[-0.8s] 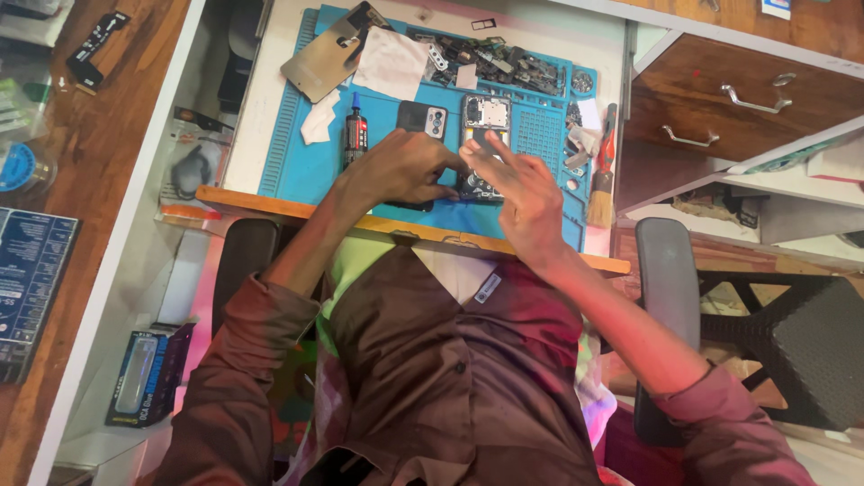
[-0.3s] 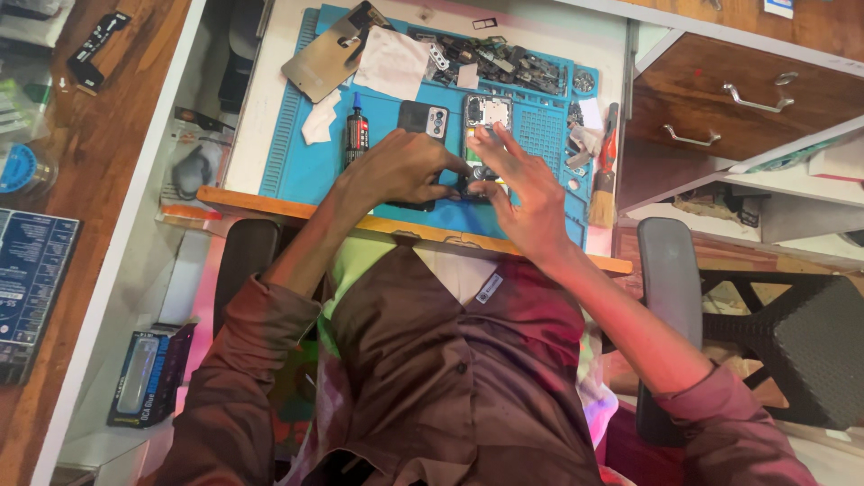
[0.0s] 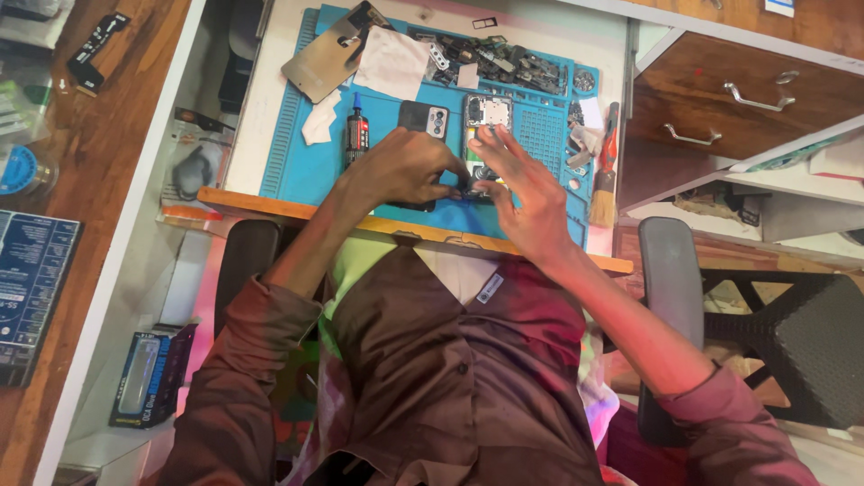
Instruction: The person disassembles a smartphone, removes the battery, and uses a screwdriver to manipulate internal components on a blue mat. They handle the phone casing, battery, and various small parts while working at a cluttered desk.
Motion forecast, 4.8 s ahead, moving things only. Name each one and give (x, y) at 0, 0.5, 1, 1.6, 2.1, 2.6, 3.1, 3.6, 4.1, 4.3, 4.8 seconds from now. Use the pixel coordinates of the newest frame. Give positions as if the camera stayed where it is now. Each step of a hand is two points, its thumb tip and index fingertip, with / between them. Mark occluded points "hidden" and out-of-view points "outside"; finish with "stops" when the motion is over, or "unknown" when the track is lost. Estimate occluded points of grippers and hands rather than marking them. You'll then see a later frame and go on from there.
silver precision screwdriver: (482, 162) (494, 163) (496, 154) (487, 143) (483, 148) hidden hidden hidden (501, 148) (521, 136) (550, 149)
left hand: (452, 199)/(465, 179) (458, 197)/(460, 182) (426, 171)/(412, 162) (440, 173)/(419, 160) (446, 182)/(446, 163) (450, 187)/(458, 166) (453, 190)/(460, 170) (454, 190)/(458, 169) (460, 186)/(463, 170) (453, 174)/(447, 159) (427, 164)/(402, 156)
right hand: (504, 182)/(478, 141) (501, 169)/(510, 122) (501, 161)/(508, 110) (490, 174)/(472, 143) (475, 170)/(477, 129) (502, 169)/(485, 123) (496, 167)/(483, 128) (496, 167)/(485, 126) (496, 155)/(524, 103) (517, 139)/(546, 89) (540, 148)/(554, 117)

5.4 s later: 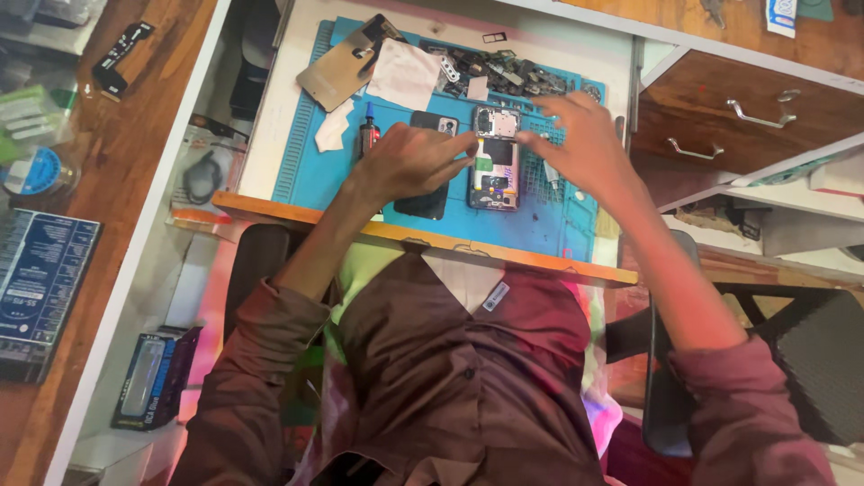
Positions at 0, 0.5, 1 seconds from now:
left hand: (470, 163)/(466, 149) (473, 159)/(470, 146) (481, 137)/(480, 98)
right hand: (519, 148)/(535, 104) (496, 184)/(517, 108) (507, 171)/(537, 105)

